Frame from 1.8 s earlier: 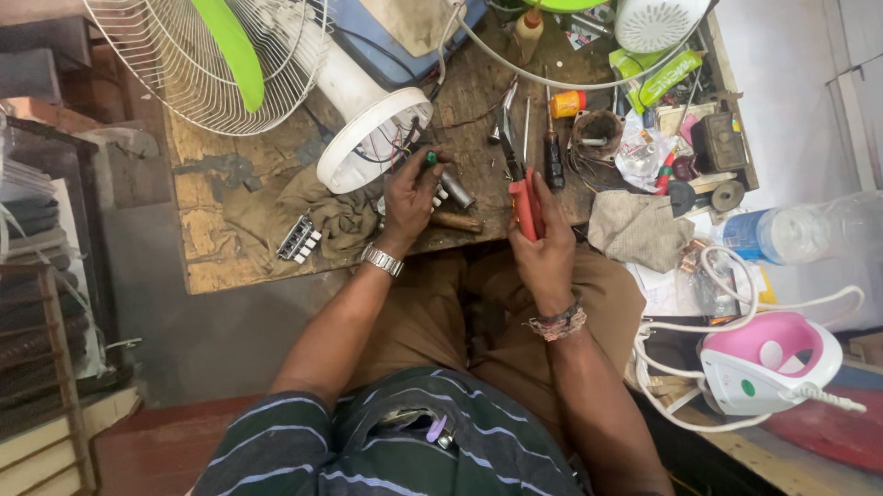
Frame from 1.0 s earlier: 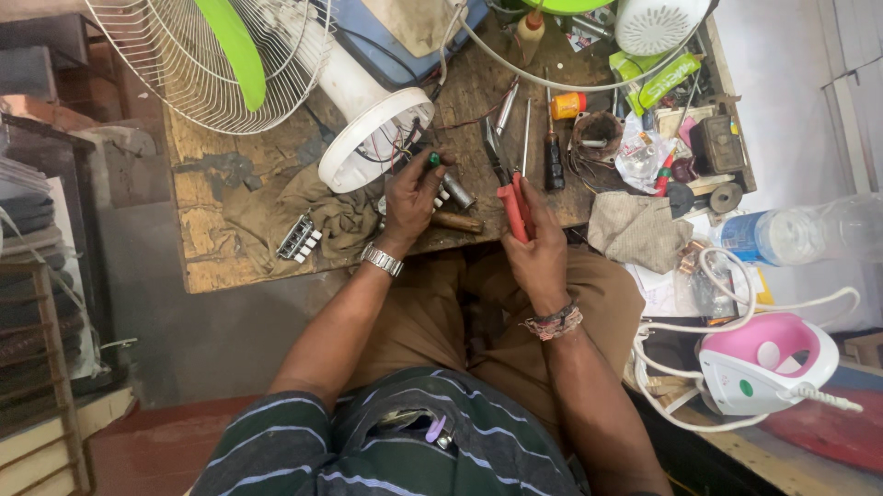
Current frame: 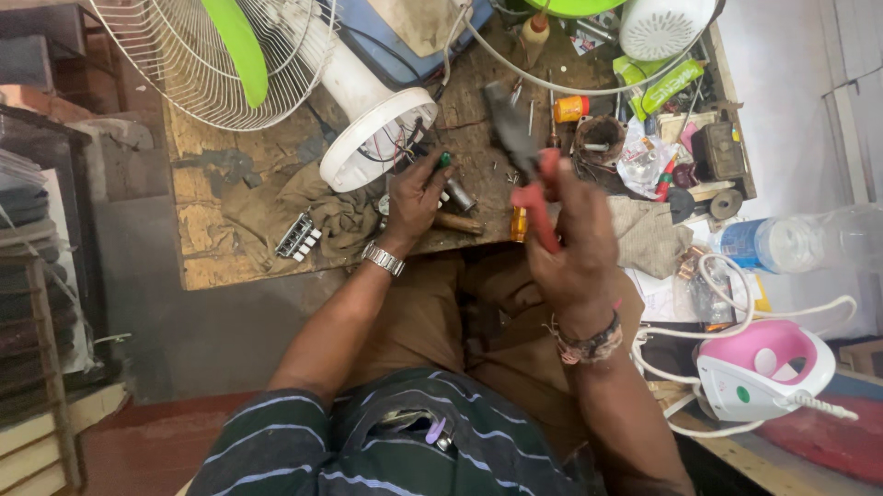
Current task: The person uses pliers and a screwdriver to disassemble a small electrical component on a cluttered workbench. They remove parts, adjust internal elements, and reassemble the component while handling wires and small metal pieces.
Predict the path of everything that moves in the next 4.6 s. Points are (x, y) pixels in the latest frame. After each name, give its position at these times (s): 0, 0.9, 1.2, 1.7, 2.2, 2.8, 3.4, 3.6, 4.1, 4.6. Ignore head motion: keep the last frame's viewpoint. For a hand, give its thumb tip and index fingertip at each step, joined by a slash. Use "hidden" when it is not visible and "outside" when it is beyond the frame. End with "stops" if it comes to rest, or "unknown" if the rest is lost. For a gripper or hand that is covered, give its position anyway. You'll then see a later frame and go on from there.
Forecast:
red-handled pliers: (531, 172) (483, 188) (479, 189) (474, 190) (522, 175) (495, 159) (463, 158) (468, 182) (469, 192) (464, 203)
small green screwdriver: (446, 160) (424, 165) (422, 166) (416, 170) (417, 169) (366, 127) (223, 158) (246, 172) (303, 210) (303, 210)
left hand: (447, 165)/(444, 141) (430, 170)/(428, 153) (429, 172)/(427, 155) (426, 173)/(423, 154) (429, 172)/(426, 154) (385, 139)/(384, 125) (248, 166)/(240, 153) (300, 174)/(293, 165) (428, 196)/(410, 159) (432, 184)/(422, 155)
right hand: (528, 207)/(561, 157) (491, 226)/(499, 181) (490, 229)/(495, 182) (487, 231)/(492, 184) (501, 201)/(522, 174) (487, 205)/(506, 154) (469, 210)/(467, 191) (474, 224)/(474, 208) (476, 232)/(474, 220) (476, 245)/(471, 232)

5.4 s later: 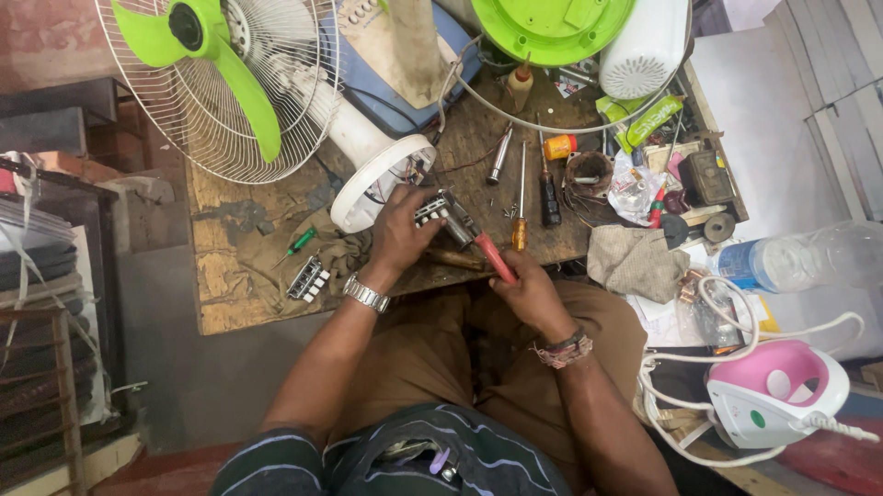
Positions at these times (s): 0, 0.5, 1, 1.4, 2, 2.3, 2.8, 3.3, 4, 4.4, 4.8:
red-handled pliers: (480, 238) (479, 244) (481, 237) (521, 235) (487, 235) (480, 240) (480, 241) (478, 240) (470, 229) stops
push-button switch block with wires: (430, 211) (426, 216) (429, 209) (427, 225) (436, 211) (435, 208) (441, 215) (432, 214) (415, 202) (418, 194) (421, 196)
left hand: (442, 222)/(434, 190) (442, 224)/(434, 194) (439, 218)/(437, 184) (443, 232)/(436, 197) (448, 218)/(443, 190) (448, 217)/(443, 189) (447, 225)/(441, 191) (440, 222)/(438, 189) (429, 212)/(424, 178) (435, 205)/(428, 172) (437, 208)/(431, 173)
right hand: (493, 282)/(498, 264) (480, 281)/(487, 270) (482, 275)/(489, 261) (539, 281)/(517, 271) (488, 276)/(484, 259) (481, 281)/(477, 263) (484, 282)/(492, 258) (490, 276)/(499, 248) (476, 266)/(484, 244) (476, 263)/(485, 237) (476, 263)/(485, 233)

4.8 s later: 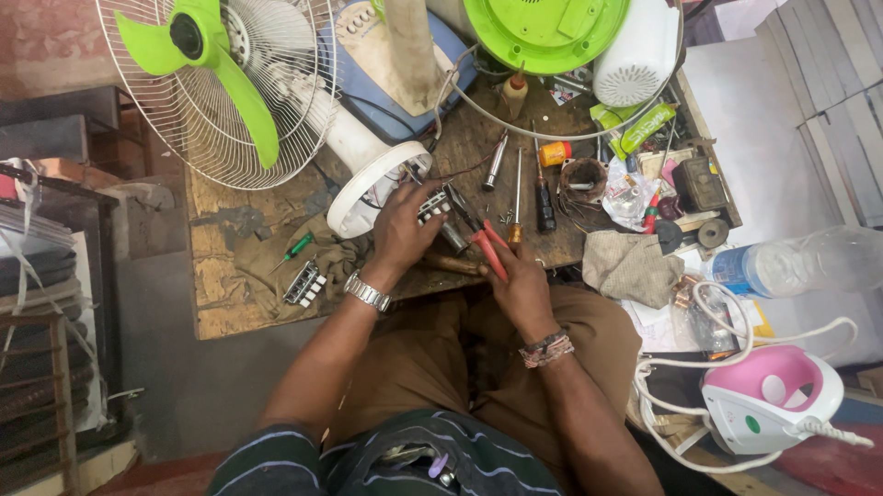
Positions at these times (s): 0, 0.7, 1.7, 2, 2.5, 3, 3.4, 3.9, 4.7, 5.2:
left hand: (444, 216)/(437, 184) (441, 222)/(440, 187) (445, 215)/(446, 178) (446, 212)/(443, 175) (449, 216)/(447, 179) (451, 216)/(450, 180) (449, 221)/(447, 179) (445, 224)/(448, 190) (445, 204)/(450, 189) (430, 190)/(442, 196)
right hand: (482, 269)/(490, 240) (490, 275)/(482, 282) (489, 274)/(491, 254) (497, 274)/(499, 237) (498, 274)/(497, 234) (506, 274)/(503, 241) (491, 272)/(492, 258) (507, 270)/(481, 268) (495, 277)/(483, 267) (493, 278)/(481, 265)

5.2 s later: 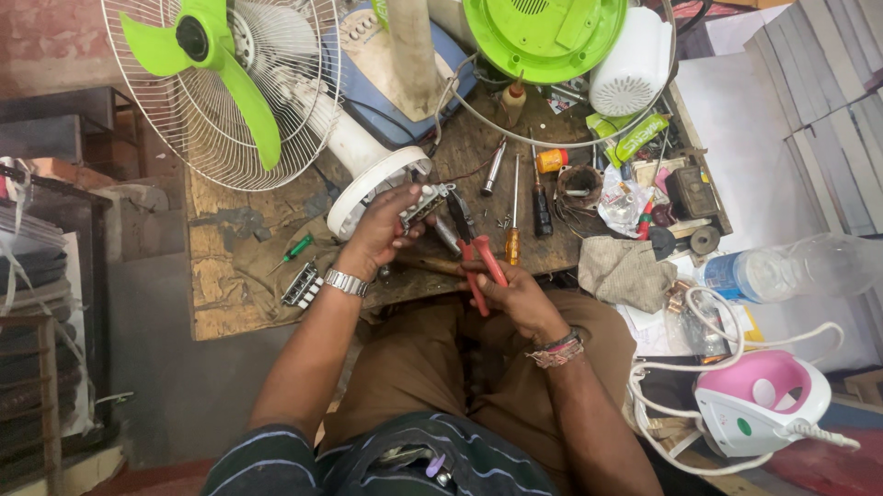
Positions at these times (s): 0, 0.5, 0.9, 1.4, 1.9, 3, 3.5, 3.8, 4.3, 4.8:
red-handled pliers: (472, 242) (471, 245) (495, 208) (499, 201) (495, 203) (570, 201) (616, 211) (612, 207) stops
push-button switch block with wires: (425, 205) (424, 203) (431, 175) (430, 190) (436, 184) (432, 188) stops
left hand: (414, 187)/(427, 194) (415, 192)/(430, 191) (435, 193)/(423, 147) (431, 204)/(435, 172) (435, 192)/(440, 170) (429, 211)/(432, 194) (499, 250)/(514, 241) (531, 229)/(538, 220) (534, 219)/(547, 204) (522, 245)/(519, 224)
right hand: (479, 279)/(466, 265) (476, 280)/(464, 269) (481, 242)/(481, 227) (480, 233)/(479, 221) (477, 234)/(479, 223) (541, 222)/(540, 211) (573, 224)/(577, 214) (570, 222)/(576, 212) (566, 221)/(571, 210) (562, 221)/(566, 212)

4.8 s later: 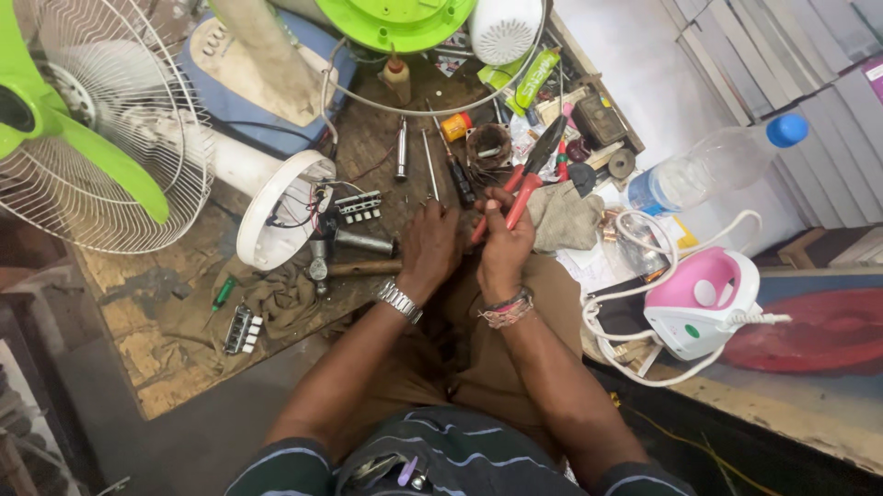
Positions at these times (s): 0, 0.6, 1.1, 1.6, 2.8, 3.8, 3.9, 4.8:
red-handled pliers: (527, 175) (522, 172) (516, 196) (515, 188) (489, 167) (501, 168) (503, 167) (420, 235)
orange-handled screwdriver: (436, 198) (436, 198) (436, 198) (432, 204) (364, 246) (443, 177) (442, 177) (433, 179)
black-handled screwdriver: (459, 180) (459, 180) (459, 180) (459, 180) (459, 180) hidden hidden (324, 319)
left hand: (465, 233)/(456, 215) (476, 212)/(477, 200) (491, 212)/(489, 208) (467, 242)/(464, 222) (372, 287)/(360, 264) (481, 187)/(471, 161) (482, 187)/(468, 158) (317, 316)/(325, 304)
right hand: (492, 201)/(494, 191) (486, 201)/(490, 189) (481, 211)/(492, 190) (481, 208)/(489, 190) (469, 209)/(477, 191) (475, 206)/(484, 189) (474, 206)/(484, 189) (443, 269)/(436, 232)

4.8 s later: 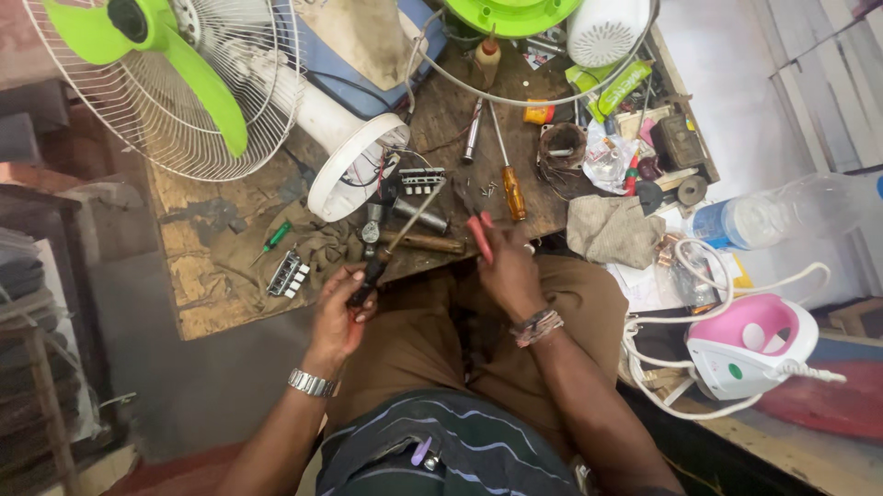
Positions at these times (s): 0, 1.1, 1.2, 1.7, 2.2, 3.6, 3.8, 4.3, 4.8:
black-handled screwdriver: (367, 281) (490, 270) (491, 274) (487, 251) (478, 257) (410, 222) (401, 226) (400, 163) (505, 97)
left hand: (357, 278)/(366, 269) (498, 280)/(491, 264) (497, 284)/(486, 272) (500, 246)/(505, 252) (481, 244)/(488, 253) (416, 232)/(421, 204) (415, 237)/(422, 212) (440, 163)/(425, 138) (550, 106)/(531, 94)
right hand: (486, 259)/(487, 221) (557, 199)/(544, 205) (559, 200)/(543, 203) (569, 115)/(548, 133) (538, 131)/(521, 147) (479, 214)/(474, 202) (474, 222)/(466, 202) (472, 184)/(460, 171) (472, 154)/(469, 149)

